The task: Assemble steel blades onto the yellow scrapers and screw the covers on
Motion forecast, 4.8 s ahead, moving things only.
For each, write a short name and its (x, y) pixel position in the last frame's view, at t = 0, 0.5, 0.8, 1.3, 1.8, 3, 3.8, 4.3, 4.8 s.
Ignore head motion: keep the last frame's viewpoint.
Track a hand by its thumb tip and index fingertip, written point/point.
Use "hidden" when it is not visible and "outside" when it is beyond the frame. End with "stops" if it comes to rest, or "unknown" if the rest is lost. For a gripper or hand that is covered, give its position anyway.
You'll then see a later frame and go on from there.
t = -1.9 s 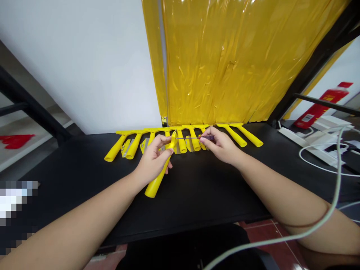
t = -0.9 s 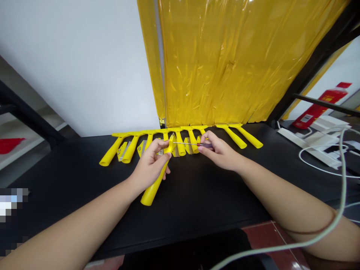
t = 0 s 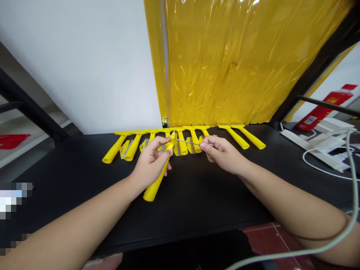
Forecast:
yellow scraper with fitted blade: (160, 171) (159, 160) (159, 162) (186, 146) (218, 133) stops
small screwdriver: (199, 145) (193, 159) (189, 166) stops
left hand: (174, 150)/(169, 146) (165, 142)/(157, 133) (166, 143)/(159, 137) (182, 153)/(173, 143) (182, 159)/(177, 151) (174, 147)/(168, 147) (176, 149)/(170, 150) (182, 158)/(178, 160) (184, 163)/(181, 165)
right hand: (198, 146)/(204, 152) (191, 161)/(195, 166) (189, 166)/(191, 163) (187, 164)/(188, 157) (220, 136)/(221, 134) (223, 144)/(220, 134) (221, 142)/(220, 135) (218, 140)/(219, 135) (212, 137)/(215, 135)

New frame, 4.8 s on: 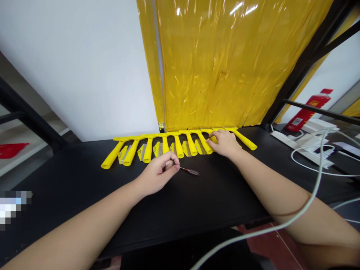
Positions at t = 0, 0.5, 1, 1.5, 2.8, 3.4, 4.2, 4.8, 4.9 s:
yellow scraper handle: (204, 142) (203, 140) (204, 138) (186, 143) (163, 159) (163, 160) (165, 162) stops
yellow blade cover plate: hidden hidden hidden hidden (209, 144) (211, 153) (192, 178) stops
left hand: (180, 166)/(178, 168) (180, 167)/(178, 170) (180, 169)/(177, 172) (181, 167)/(183, 161) (168, 150)/(171, 155) (169, 150)/(172, 156) (172, 152)/(173, 158) stops
right hand: (207, 140)/(210, 138) (203, 146)/(206, 140) (206, 140)/(207, 138) (196, 153)/(195, 146) (212, 149)/(212, 148) (214, 160)/(216, 160) (206, 183)/(197, 184) (212, 161)/(204, 161) (209, 163)/(201, 164)

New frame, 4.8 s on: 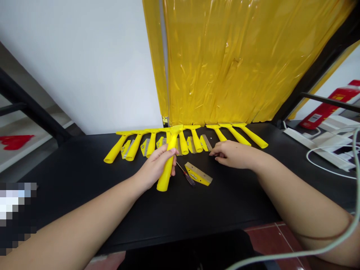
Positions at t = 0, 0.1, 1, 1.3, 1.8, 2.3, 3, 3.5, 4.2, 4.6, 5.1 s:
yellow scraper handle: (169, 160) (169, 160) (169, 160) (169, 160) (169, 160) (169, 159) (170, 156) (171, 152) (172, 153) (175, 160) (178, 165)
steel blade: (200, 172) (200, 172) (200, 172) (200, 172) (200, 172) (200, 172) (197, 169) (197, 169) (204, 150) (204, 147) (207, 146)
left hand: (176, 149)/(178, 155) (176, 149)/(178, 155) (177, 150)/(179, 156) (177, 150)/(179, 155) (177, 149)/(178, 155) (179, 151)/(176, 157) (180, 154)/(174, 157) (180, 155)/(176, 157) (177, 159)/(176, 146) (179, 163)/(181, 153) (177, 170)/(187, 153)
right hand: (218, 158)/(209, 158) (215, 160)/(206, 161) (214, 142)/(212, 143) (214, 142)/(212, 142) (217, 145)/(214, 147) (211, 166)/(207, 169) (204, 177)/(201, 174) (208, 177)/(202, 170) (205, 158)/(204, 152) (202, 151)/(202, 151) (209, 141)/(202, 144)

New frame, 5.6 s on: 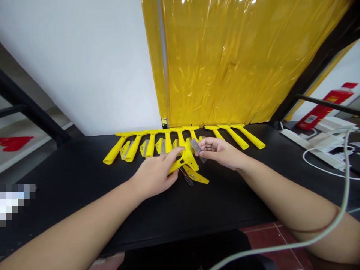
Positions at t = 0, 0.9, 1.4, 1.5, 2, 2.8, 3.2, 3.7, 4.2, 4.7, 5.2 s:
yellow scraper handle: (175, 166) (178, 169) (180, 171) (188, 171) (182, 166) (179, 163) (180, 165) (180, 168) (180, 172) (182, 173) (184, 170)
yellow blade cover plate: (197, 177) (197, 177) (197, 177) (197, 177) (197, 177) (200, 175) (206, 171) (213, 156) (193, 166) stops
steel blade: (199, 151) (199, 161) (198, 162) (198, 163) (192, 159) (189, 157) (190, 157) (192, 161) (200, 174) (201, 170) (199, 164)
left hand: (175, 169)/(182, 149) (177, 172)/(187, 153) (179, 172)/(192, 158) (180, 174)/(194, 162) (177, 170)/(191, 159) (176, 168)/(186, 157) (176, 169)/(188, 157) (177, 171)/(190, 161) (179, 174)/(191, 161) (181, 174)/(193, 166) (182, 172)/(192, 165)
right hand: (198, 156)/(197, 150) (194, 158)/(195, 157) (191, 160)/(193, 161) (191, 161)/(195, 161) (196, 159)/(202, 161) (216, 180)/(210, 175) (222, 174)/(210, 171) (212, 147)/(209, 141) (193, 155)/(192, 152) (195, 156)/(192, 151) (193, 161)/(195, 160)

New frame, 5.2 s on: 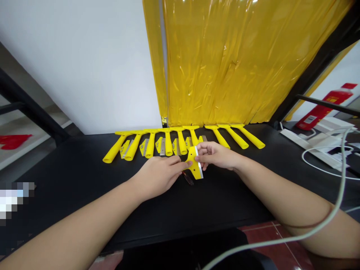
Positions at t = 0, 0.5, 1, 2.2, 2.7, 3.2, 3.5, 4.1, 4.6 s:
yellow scraper handle: (183, 169) (182, 164) (178, 165) (184, 167) (177, 165) (177, 165) (178, 166) (180, 164) (182, 167)
yellow blade cover plate: (193, 164) (192, 161) (189, 159) (195, 165) (188, 158) (187, 159) (187, 158) (190, 158) (192, 162)
steel blade: (199, 164) (197, 160) (194, 158) (200, 165) (193, 157) (191, 157) (193, 157) (195, 157) (195, 161)
small metal nut: hidden hidden hidden (193, 155) (185, 150) (184, 151) (185, 151) (186, 151) hidden
left hand: (181, 171)/(191, 164) (179, 169)/(191, 162) (174, 167)/(187, 159) (179, 172)/(192, 168) (173, 168)/(184, 161) (172, 168)/(184, 160) (174, 169)/(185, 162) (175, 168)/(187, 160) (175, 172)/(191, 165)
right hand: (193, 160)/(195, 159) (199, 153)/(201, 155) (200, 166)/(198, 168) (191, 159)/(195, 149) (198, 166)/(195, 166) (193, 159)/(195, 161) (189, 167)/(192, 162) (189, 159)/(191, 152) (189, 163)/(192, 156)

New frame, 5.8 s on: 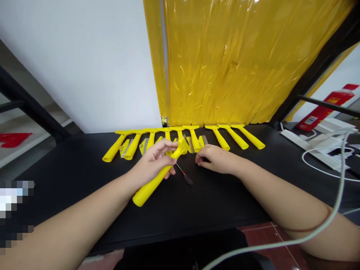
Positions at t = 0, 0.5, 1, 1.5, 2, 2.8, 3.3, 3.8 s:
small screwdriver: (184, 175) (184, 175) (184, 175) (184, 175) (184, 175) (191, 168) (203, 145) (201, 144)
yellow scraper handle: (160, 175) (157, 169) (157, 172) (159, 173) (158, 173) (157, 172) stops
small silver screw: (196, 162) (196, 154) (191, 153) (190, 154) (189, 153) (182, 147) (178, 144) (179, 144)
left hand: (178, 160)/(177, 148) (170, 155)/(169, 143) (171, 156)/(171, 144) (173, 159)/(173, 146) (174, 158)/(172, 146) (173, 154)/(170, 142) (168, 150)/(164, 139) (172, 151)/(166, 140)
right hand: (200, 163)/(198, 166) (199, 156)/(197, 158) (192, 157)/(193, 155) (190, 155)/(191, 157) (190, 153)/(195, 152) (199, 169)/(195, 170) (206, 148)/(205, 147) (203, 143)/(203, 146)

